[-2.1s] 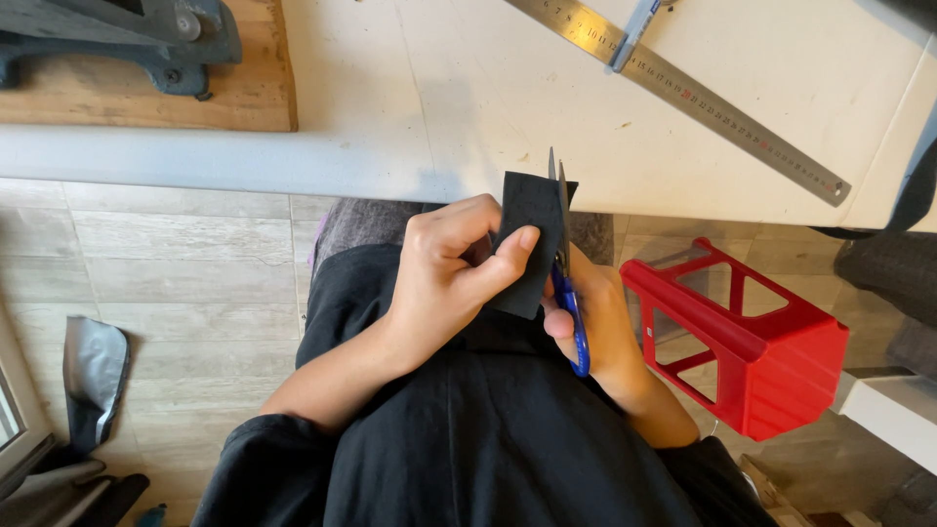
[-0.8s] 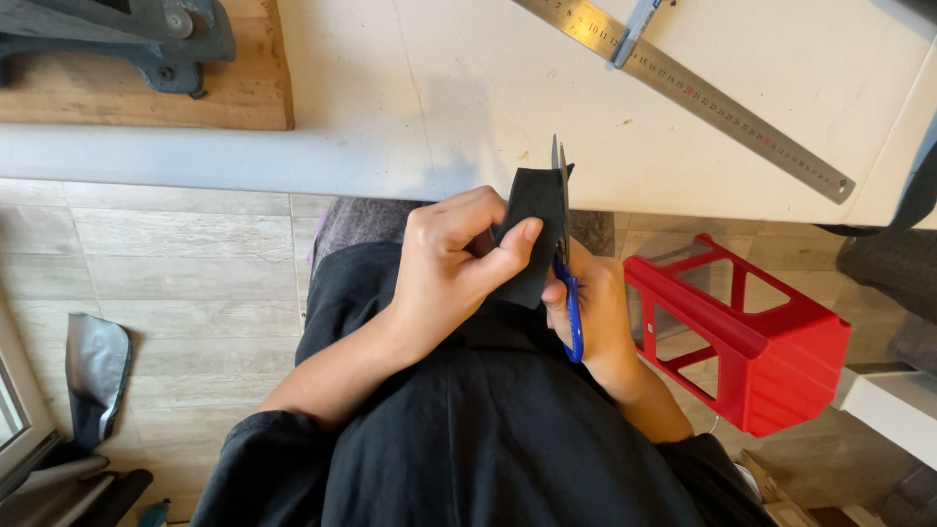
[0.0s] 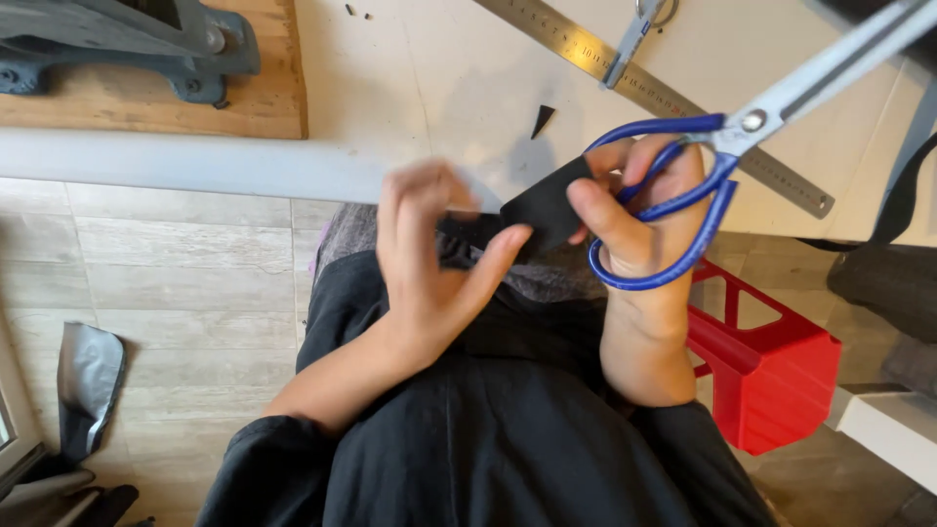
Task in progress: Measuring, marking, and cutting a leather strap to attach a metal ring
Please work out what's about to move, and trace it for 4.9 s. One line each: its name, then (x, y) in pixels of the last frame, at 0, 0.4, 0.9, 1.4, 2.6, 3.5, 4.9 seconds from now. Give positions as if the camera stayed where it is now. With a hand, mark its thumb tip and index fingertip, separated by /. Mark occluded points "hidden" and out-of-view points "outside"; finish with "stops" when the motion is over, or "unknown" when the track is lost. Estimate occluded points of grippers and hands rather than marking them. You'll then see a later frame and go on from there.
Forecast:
black leather strap: (539, 209) (532, 209) (493, 193) (504, 206) stops
blue-handled scissors: (728, 143) (753, 240) (607, 276) (638, 281) (632, 283) (622, 283) (614, 285)
left hand: (520, 225)/(468, 206) (522, 264)/(528, 165) (479, 208)/(508, 193) (488, 237)/(479, 275) (496, 238)/(503, 268) (493, 236)/(501, 267) (497, 231)/(517, 269)
right hand: (579, 184)/(630, 172) (584, 227)/(649, 235) (636, 349)/(581, 304) (651, 312)/(631, 320) (618, 251)/(641, 325) (634, 321)/(632, 316) (608, 322)/(633, 318)

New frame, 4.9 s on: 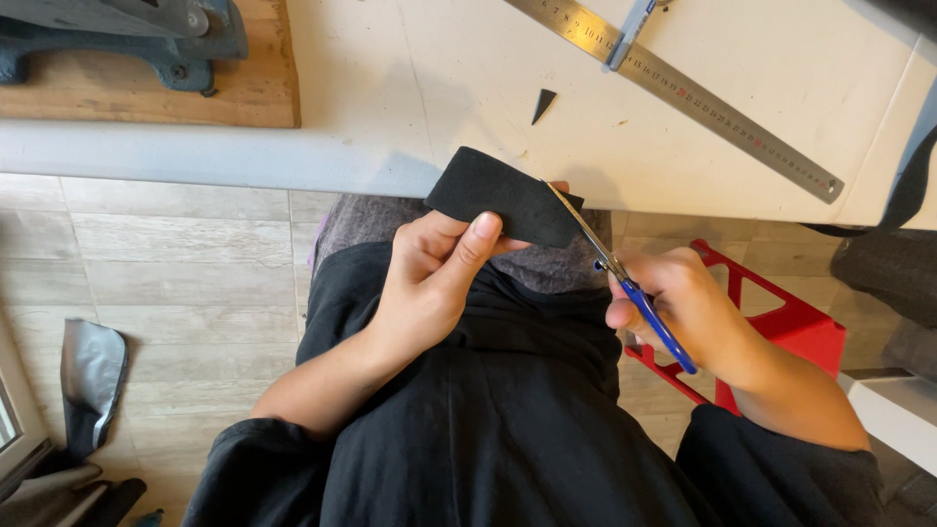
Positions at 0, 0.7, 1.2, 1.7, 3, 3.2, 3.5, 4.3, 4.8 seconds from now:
black leather strap: (502, 196) (504, 205) (504, 202) (500, 194) (412, 138) (435, 131) (481, 152) (468, 185) (474, 186)
blue-handled scissors: (618, 274) (613, 270) (608, 266) (620, 243) (545, 199) (560, 177) (513, 210) (483, 238) (484, 241)
left hand: (498, 219)/(518, 258) (484, 236)/(507, 228) (488, 236)/(510, 226) (503, 215)/(531, 200) (430, 166)/(433, 157) (421, 180)/(432, 155) (466, 149)/(435, 193) (405, 181)/(458, 204) (410, 186)/(453, 203)
right hand: (613, 312)/(637, 307) (615, 343)/(625, 303) (594, 319)/(620, 301) (623, 307)/(611, 280) (545, 246)/(603, 207) (554, 228)/(631, 198) (510, 260)/(574, 220) (579, 187)/(551, 204) (620, 203)/(583, 213)

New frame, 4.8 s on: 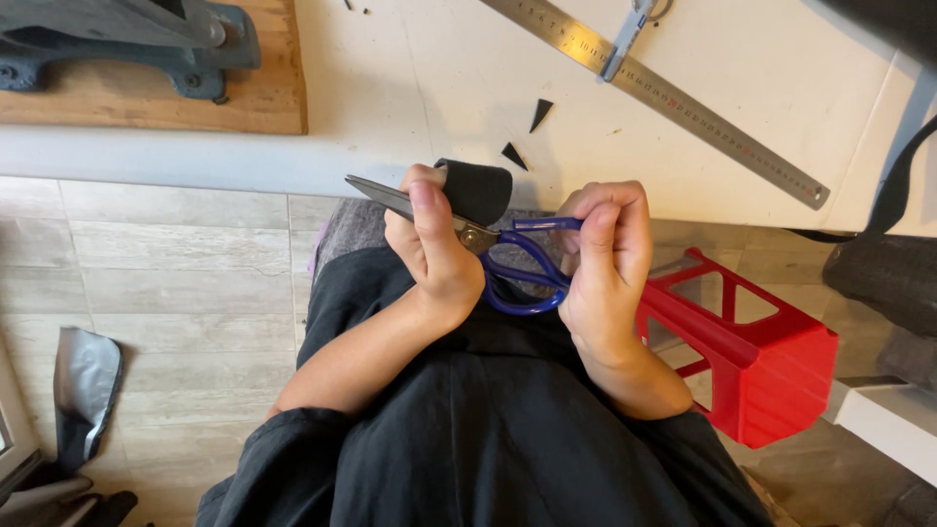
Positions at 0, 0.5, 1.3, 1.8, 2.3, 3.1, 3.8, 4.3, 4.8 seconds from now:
black leather strap: (476, 190) (468, 175) (441, 126) (464, 127) (474, 175) (495, 142) (494, 156) (491, 151) (495, 165)
blue-handled scissors: (488, 240) (478, 232) (701, 91) (770, 52) (783, 21) stops
metal ring: (653, 4) (653, 4) (653, 4) (653, 4) (653, 4) (636, 10) (528, 105) (524, 101) (534, 119)
left hand: (414, 190)/(455, 207) (402, 171)/(448, 193) (423, 130)/(440, 118) (479, 164)/(448, 113) (418, 230)/(417, 246) (491, 109)/(495, 126) (495, 129)/(513, 124) (505, 137)/(507, 138) (513, 149)/(516, 154)
right hand: (616, 206)/(581, 217) (621, 222)/(579, 198) (684, 133)/(733, 109) (747, 93)/(768, 62) (557, 168)/(532, 153) outside/(674, 3) (542, 81)/(548, 76) (519, 115)/(526, 101) (533, 126)/(540, 126)

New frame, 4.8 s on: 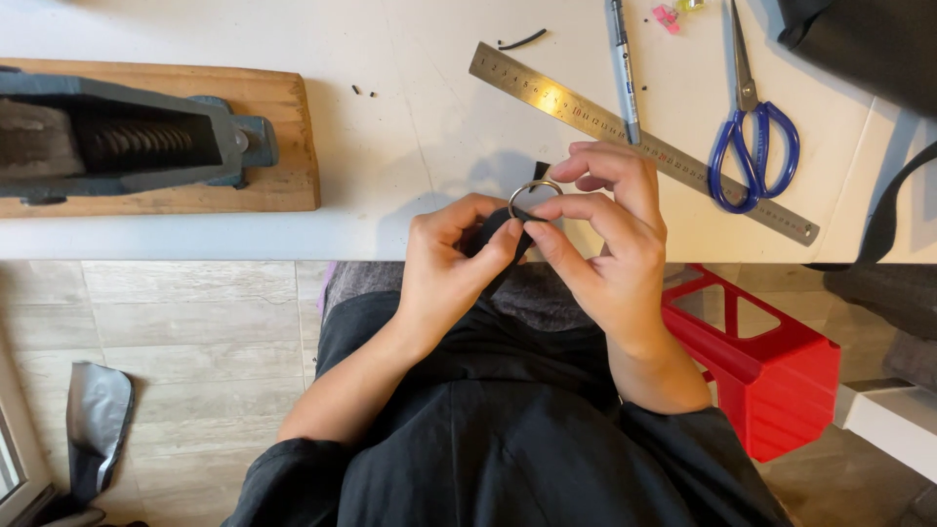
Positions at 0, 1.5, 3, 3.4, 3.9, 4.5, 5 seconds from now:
black leather strap: (501, 244) (528, 248) (540, 262) (530, 259) (532, 256) (524, 251) (524, 250)
metal ring: (536, 205) (557, 211) (572, 236) (569, 241) (569, 238) (560, 223) (558, 220)
left hand: (517, 225)/(520, 228) (539, 235)/(527, 252) (554, 259)/(538, 272) (563, 261)/(544, 269) (558, 251)/(558, 246) (540, 237)/(544, 243) (537, 243)/(543, 244)
right hand: (535, 215)/(541, 213) (566, 199)/(588, 185) (581, 237)/(562, 243) (576, 233)/(560, 216) (572, 206)/(575, 197) (551, 246)/(589, 191) (560, 237)/(575, 212)

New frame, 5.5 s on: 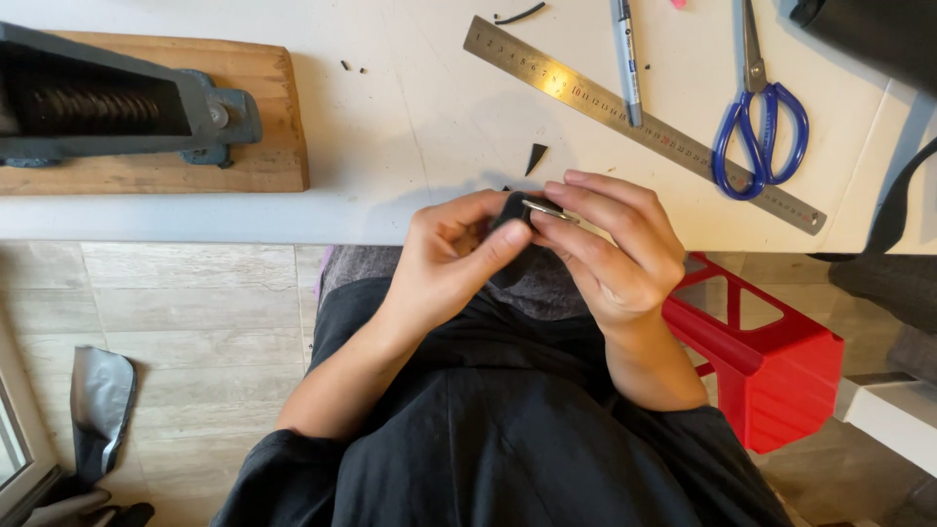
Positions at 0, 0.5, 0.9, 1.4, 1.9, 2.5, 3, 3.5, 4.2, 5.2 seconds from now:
black leather strap: (509, 220) (522, 238) (525, 239) (527, 237) (563, 276) (559, 278) (498, 231) (519, 243) (497, 231) (520, 254)
blue-handled scissors: (757, 95) (757, 95) (757, 95) (757, 95) (757, 95) (757, 95) (757, 95) (757, 95) (756, 99) (609, 288)
metal ring: (548, 209) (561, 211) (558, 197) (567, 192) (597, 287) (595, 292) (549, 71) stops
left hand: (522, 230)/(539, 207) (544, 216)/(545, 221) (548, 223)/(544, 236) (544, 222)/(542, 233) (552, 268)/(558, 266) (542, 262)/(560, 266) (499, 207)/(493, 231) (519, 236)/(519, 246) (474, 216)/(489, 243) (509, 273)/(502, 225)
right hand: (535, 225)/(535, 212) (569, 195)/(582, 187) (558, 156)/(569, 153) (582, 172)/(590, 150) (688, 288)/(600, 243) (597, 295)/(599, 283) (555, 54)/(551, 49) (526, 181)/(532, 209) (749, 145)/(776, 118) (626, 345)/(579, 257)

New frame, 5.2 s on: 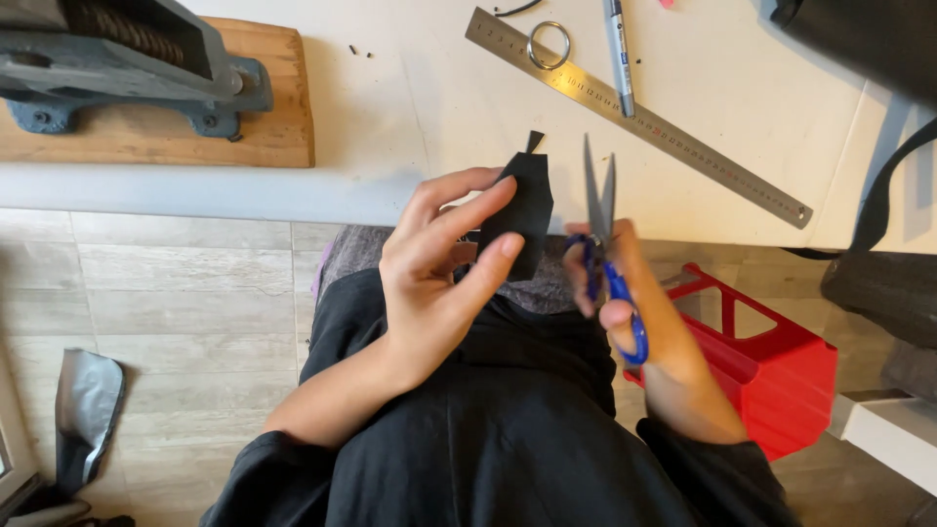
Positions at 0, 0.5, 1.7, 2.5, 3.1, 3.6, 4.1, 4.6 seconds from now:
black leather strap: (520, 214) (535, 230) (541, 246) (554, 257) (558, 256) (559, 254) (551, 253) (550, 248)
blue-handled scissors: (605, 256) (575, 290) (577, 299) (582, 307) (584, 305) (588, 303) (583, 294) (580, 287)
left hand: (509, 233)/(503, 185) (530, 258)/(517, 210) (536, 275)/(526, 226) (546, 284)/(533, 236) (551, 287)/(537, 239) (552, 287)/(542, 238) (545, 280)/(539, 233) (542, 274)/(536, 226)
right hand: (622, 309)/(576, 235) (609, 358)/(543, 275) (596, 369)/(558, 287) (564, 340)/(569, 296) (580, 360)/(573, 301) (565, 346)/(578, 303) (577, 359)/(574, 288) (557, 333)/(573, 286)

